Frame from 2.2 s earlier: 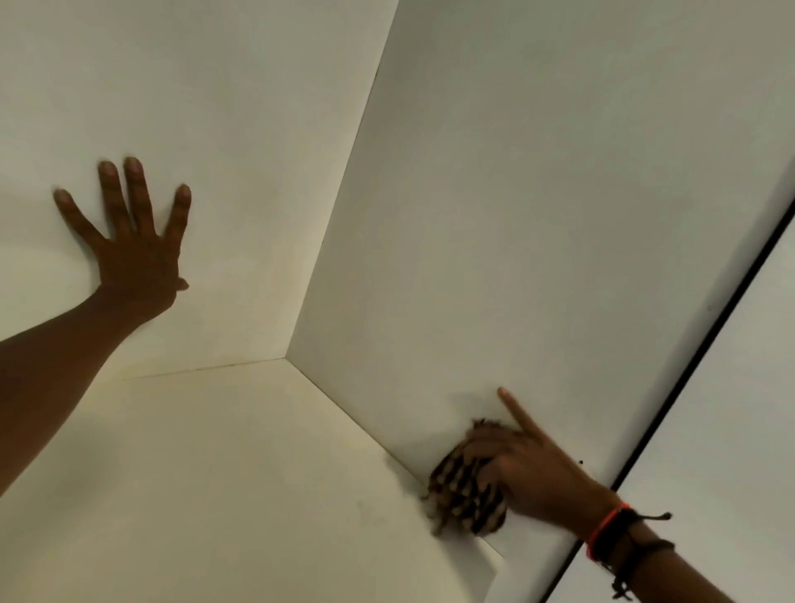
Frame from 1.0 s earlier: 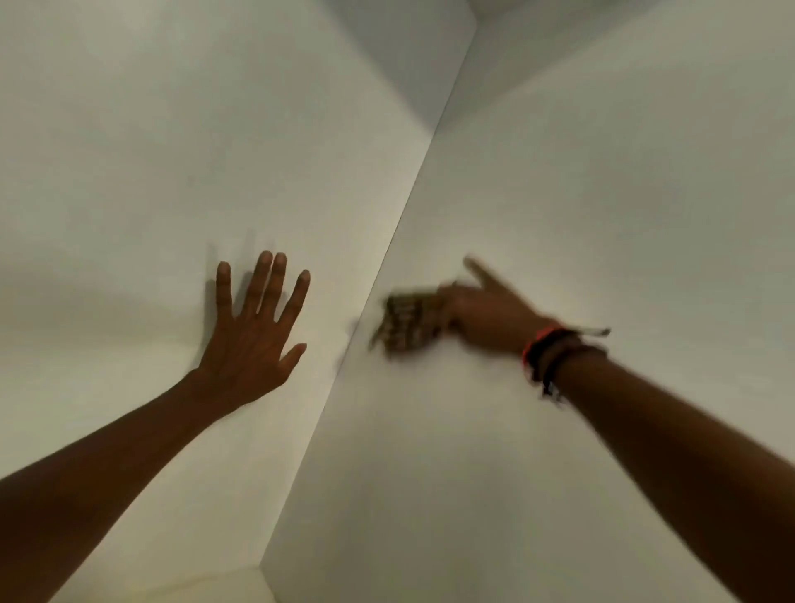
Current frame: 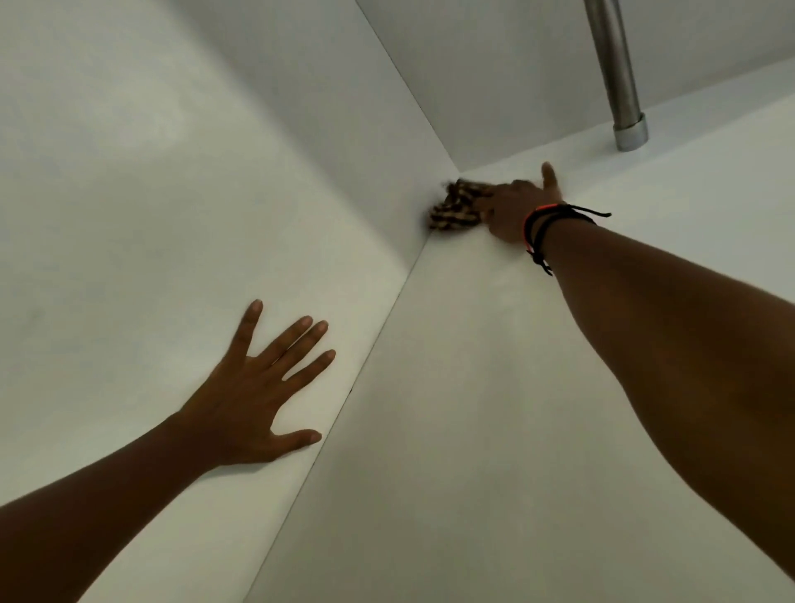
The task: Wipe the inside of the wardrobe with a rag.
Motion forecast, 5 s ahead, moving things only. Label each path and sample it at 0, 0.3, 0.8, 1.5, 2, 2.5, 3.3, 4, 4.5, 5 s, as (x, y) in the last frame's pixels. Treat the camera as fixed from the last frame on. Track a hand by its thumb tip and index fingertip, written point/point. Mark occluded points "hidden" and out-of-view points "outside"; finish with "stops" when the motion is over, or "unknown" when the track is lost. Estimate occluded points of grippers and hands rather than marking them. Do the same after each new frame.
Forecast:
black and tan checkered rag: (458, 206) (467, 232) (752, 64) (661, 133) (572, 278) (585, 417) outside (559, 214) (735, 344) outside
left hand: (318, 432)/(326, 352) (303, 428)/(310, 351) (501, 427)/(471, 347) (553, 449)/(509, 357) (518, 501)/(486, 391) outside/(418, 585) outside outside outside outside
right hand: (495, 210)/(483, 196) (487, 238)/(497, 235) (748, 103)/(716, 85) (708, 146)/(699, 143) (600, 304)/(585, 302) (631, 502)/(571, 438) (667, 510)/(510, 602) (561, 260)/(542, 233) outside/(744, 361) unknown

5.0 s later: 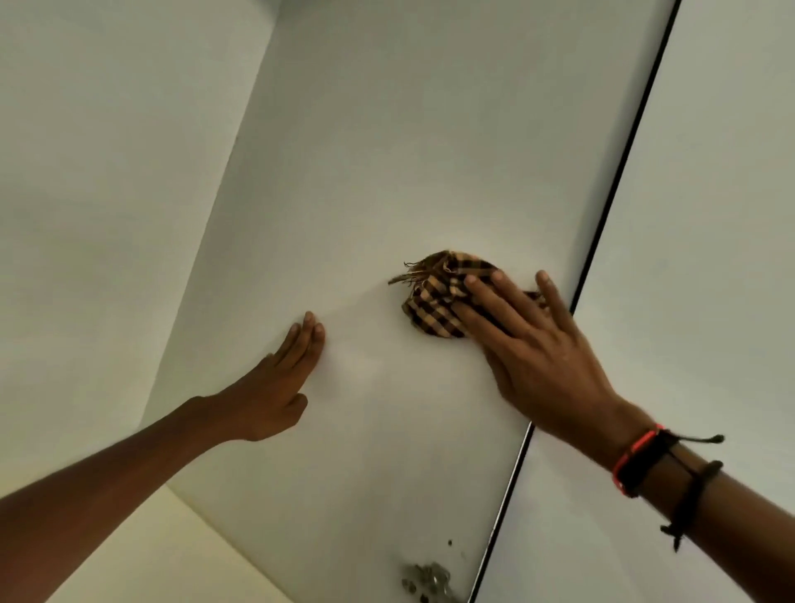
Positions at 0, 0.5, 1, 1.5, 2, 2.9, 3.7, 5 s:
black and tan checkered rag: (450, 292) (372, 511) outside (378, 344) (480, 325) (504, 62) outside outside
left hand: (299, 392)/(315, 325) (282, 438)/(319, 371) (282, 486)/(316, 423) (287, 381)/(308, 331) (362, 351)/(355, 301) (476, 198)/(451, 134) (505, 135)/(478, 64) (407, 194)/(366, 116)
right hand: (494, 338)/(466, 299) (429, 567)/(389, 517) outside (416, 396)/(391, 361) (513, 390)/(493, 357) (532, 93)/(508, 60) outside outside

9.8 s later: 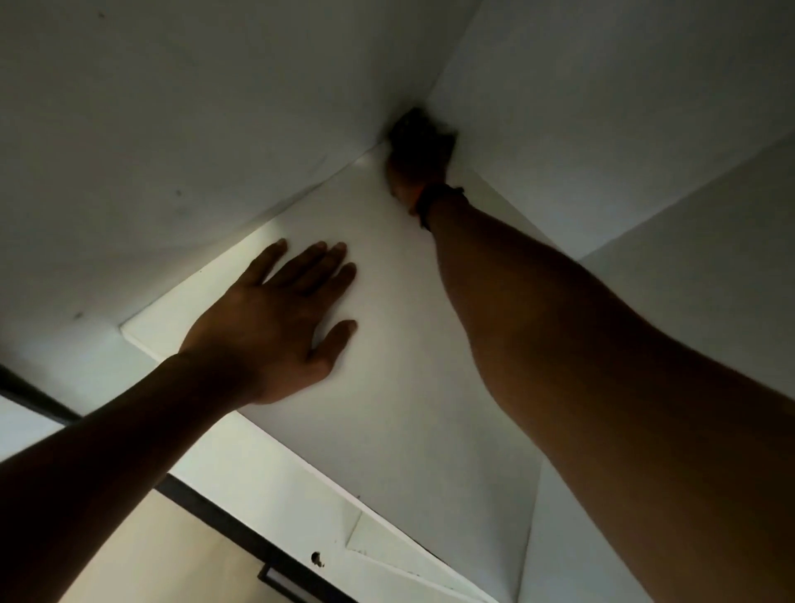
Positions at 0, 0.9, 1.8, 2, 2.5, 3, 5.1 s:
black and tan checkered rag: (420, 138) (440, 195) (492, 330) (270, 253) (247, 275) (519, 366) (385, 163)
left hand: (351, 321)/(348, 261) (321, 298)/(319, 246) (102, 411)/(121, 343) (1, 561)/(108, 433) (14, 549)/(117, 439) (317, 351)/(306, 274) (340, 313)/(307, 232)
right hand: (404, 155)/(417, 128) (433, 227)/(427, 185) (466, 345)/(500, 314) (206, 306)/(249, 256) (176, 323)/(234, 272) (490, 368)/(508, 357) (379, 184)/(393, 143)

